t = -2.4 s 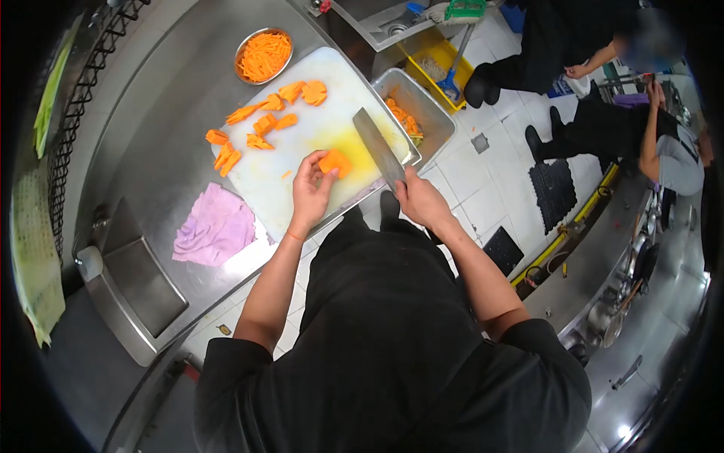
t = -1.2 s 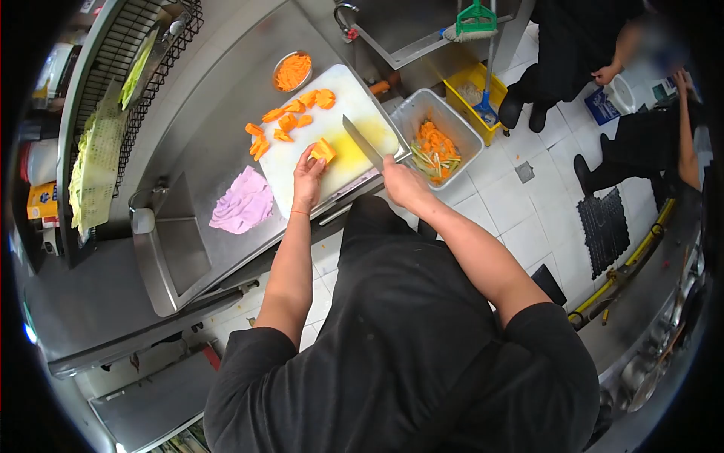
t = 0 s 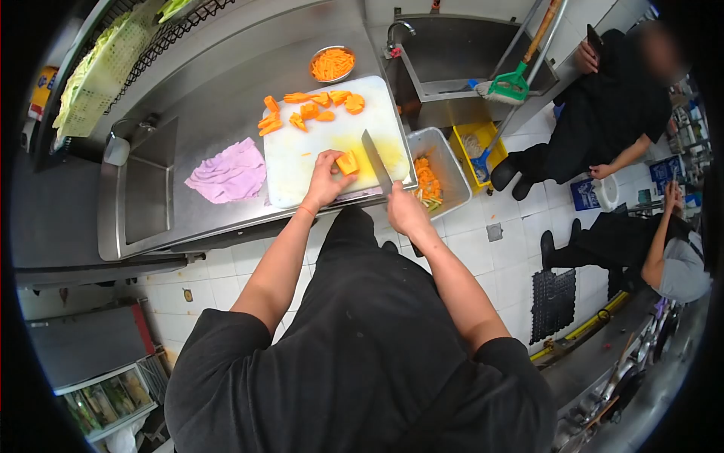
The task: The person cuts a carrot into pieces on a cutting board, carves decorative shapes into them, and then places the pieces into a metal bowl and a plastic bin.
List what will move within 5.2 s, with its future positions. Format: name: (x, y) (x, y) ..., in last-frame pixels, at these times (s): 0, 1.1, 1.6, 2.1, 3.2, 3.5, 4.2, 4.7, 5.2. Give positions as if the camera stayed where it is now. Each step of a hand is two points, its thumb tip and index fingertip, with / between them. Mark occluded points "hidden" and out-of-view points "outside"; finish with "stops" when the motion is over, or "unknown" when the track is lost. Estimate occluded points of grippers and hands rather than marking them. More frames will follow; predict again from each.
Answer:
steel cleaver with dark handle: (378, 164) (370, 162) (360, 160) (361, 159) (361, 163) (360, 161) (362, 159) (386, 157) (386, 159)
thick carrot block: (347, 163) (347, 161) (347, 160) (349, 161) (348, 162) (347, 162) (349, 162) (348, 168) (329, 148)
left hand: (353, 179)/(341, 153) (351, 174)/(343, 153) (350, 170)/(346, 151) (350, 171)/(346, 152) (350, 170)/(345, 153) (349, 170)/(345, 153) (350, 171)/(346, 153) (355, 178)/(350, 160) (327, 156)/(324, 133)
right hand: (391, 198)/(399, 193) (395, 206)/(396, 192) (382, 198)/(387, 190) (390, 205)/(390, 191) (389, 207)/(388, 198) (390, 205)/(389, 197) (391, 204)/(391, 195) (405, 195)/(410, 188) (410, 200)/(410, 187)

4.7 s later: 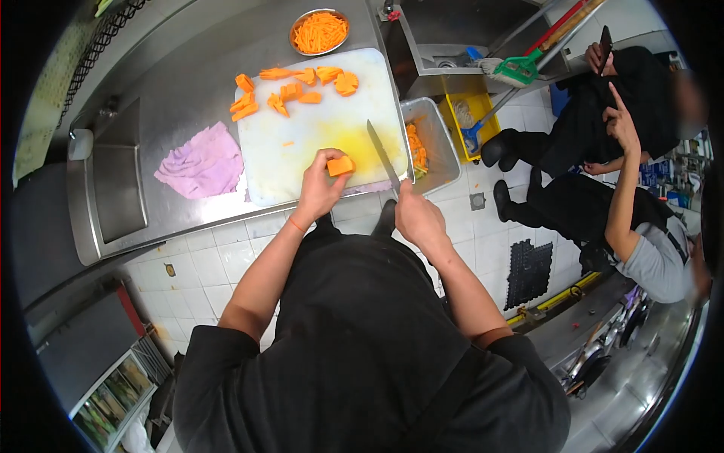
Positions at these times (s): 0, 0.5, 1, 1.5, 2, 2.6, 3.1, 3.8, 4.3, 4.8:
steel cleaver with dark handle: (384, 156) (383, 157) (374, 156) (351, 158) (348, 159) (362, 155) (371, 154) (381, 158) (399, 160) (384, 168)
thick carrot block: (339, 166) (320, 152) (332, 158) (330, 155) (329, 156) (330, 156) (325, 153) (323, 147) (335, 155) (340, 156)
thin carrot slice: hidden hidden hidden hidden hidden (360, 135) (380, 125) (382, 122) (447, 123) hidden
left hand: (347, 177)/(342, 158) (318, 163)/(312, 132) (339, 167)/(331, 145) (334, 161)/(329, 146) (333, 161)/(330, 147) (337, 164)/(329, 145) (330, 161)/(326, 139) (323, 159)/(322, 138) (337, 165)/(334, 148) (340, 169)/(342, 148)
right hand: (404, 203)/(409, 194) (409, 208)/(408, 191) (396, 207)/(400, 190) (383, 210)/(384, 196) (388, 207)/(386, 198) (385, 196)/(387, 184) (391, 195)/(397, 188) (388, 196)/(395, 192) (403, 196)/(404, 193) (383, 197)/(382, 192)

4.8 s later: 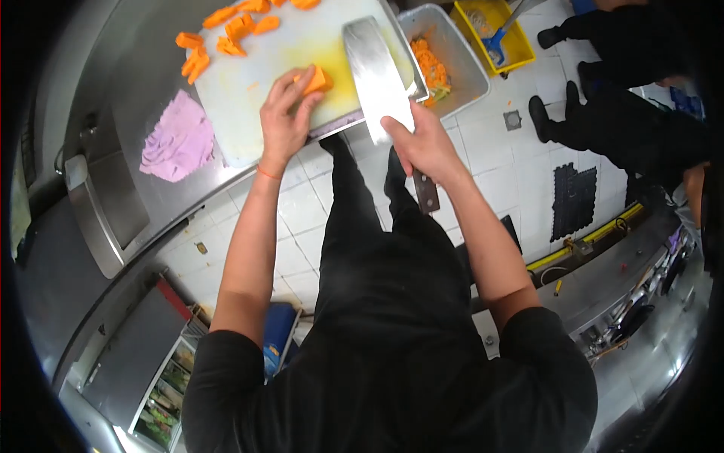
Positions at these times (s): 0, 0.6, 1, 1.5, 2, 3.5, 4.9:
steel cleaver with dark handle: (378, 82) (352, 80) (352, 79) (354, 86) (352, 84) (375, 56) (314, 99)
left hand: (318, 97)/(313, 70) (321, 93)/(314, 66) (322, 94)/(314, 67) (321, 94)/(315, 67) (321, 94)/(316, 68) (324, 94)/(307, 65) (323, 100)/(308, 85)
right hand: (383, 122)/(384, 116) (359, 113)/(358, 111) (358, 112)/(357, 106) (363, 119)/(362, 117) (362, 116)/(362, 115) (386, 106)/(385, 94) (350, 156)/(343, 113)

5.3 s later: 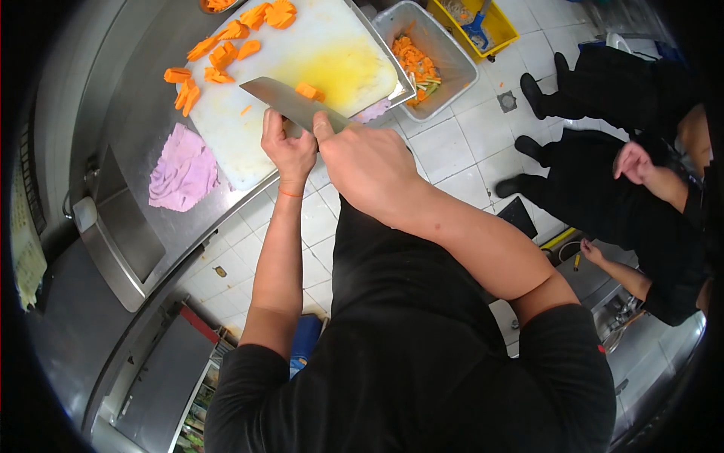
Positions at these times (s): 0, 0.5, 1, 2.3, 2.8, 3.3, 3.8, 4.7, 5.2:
steel cleaver with dark handle: (296, 106) (288, 99) (339, 67) (348, 115) (347, 115) (340, 103) (321, 90) (351, 88) (316, 96)
thick carrot block: hidden hidden (304, 99) (300, 107) (301, 108) (300, 109) (299, 111) (296, 114) (289, 120)
small carrot wedge: (309, 92) (309, 90) (308, 69) stops
left hand: (309, 116)/(297, 108) (309, 113)/(295, 105) (312, 107)/(302, 91) (308, 115)/(295, 92) (309, 114)/(300, 93) (308, 116)/(301, 97) (309, 116)/(302, 97) (299, 125)/(285, 110) (296, 131)/(280, 126)
right hand: (340, 152)/(329, 117) (336, 150)/(326, 112) (389, 123)/(375, 89) (368, 146)/(367, 148) (368, 145)/(368, 148) (359, 132)/(362, 133) (340, 116)/(352, 120) (363, 122)/(368, 122) (326, 127)/(335, 127)

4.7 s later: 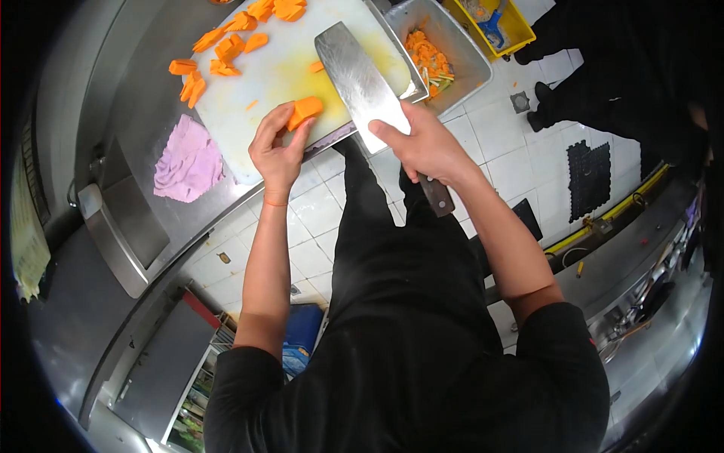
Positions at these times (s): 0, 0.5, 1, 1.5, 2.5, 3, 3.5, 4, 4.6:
steel cleaver with dark handle: (362, 88) (325, 94) (326, 100) (323, 104) (308, 65) (322, 52) (336, 101) (337, 108) (309, 92)
thick carrot block: (304, 111) (297, 117) (297, 115) (296, 114) (294, 107) (290, 101) (296, 107) stops
small carrot wedge: hidden hidden hidden hidden (305, 91) (330, 87) stops
left hand: (307, 122)/(292, 107) (303, 128)/(287, 122) (303, 128)/(287, 123) (300, 121)/(285, 118) (296, 116)/(282, 104) (292, 100)/(285, 87) (299, 118)/(284, 110) stops
right hand: (373, 125)/(378, 124) (334, 127)/(344, 127) (338, 137)/(345, 134) (333, 142)/(348, 142) (323, 100)/(343, 97) (371, 105)/(374, 89) (353, 141)/(358, 134) (355, 145)/(361, 142) (322, 126)/(334, 125)

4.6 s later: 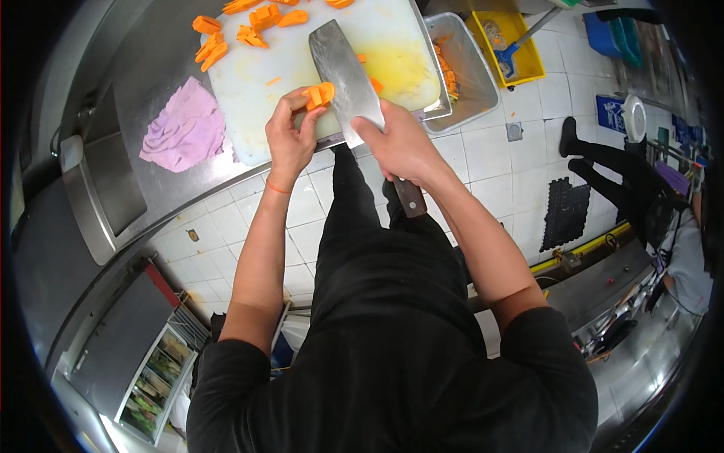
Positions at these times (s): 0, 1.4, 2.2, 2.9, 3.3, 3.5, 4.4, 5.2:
steel cleaver with dark handle: (346, 84) (363, 97) (341, 89) (361, 64) (361, 67) (367, 64) (393, 99) (386, 123)
thick carrot block: (320, 96) (317, 95) (311, 99) (307, 97) (311, 96) (303, 91) (303, 91) (274, 81)
small carrot sliver: hidden (350, 110) (329, 97) (352, 78) (356, 84) (359, 79) hidden hidden
left hand: (320, 107)/(307, 100) (321, 106)/(307, 100) (317, 106)/(307, 101) (310, 97)/(306, 83) (314, 77)/(309, 76) (305, 89)/(298, 74) (311, 102)/(302, 84) (303, 89)/(274, 63)
right hand: (354, 121)/(361, 123) (375, 138)/(377, 137) (353, 129)/(366, 128) (382, 110)/(394, 111) (386, 114)/(393, 113) (390, 112)/(395, 111) (414, 151)/(418, 146) (414, 166)/(423, 160)

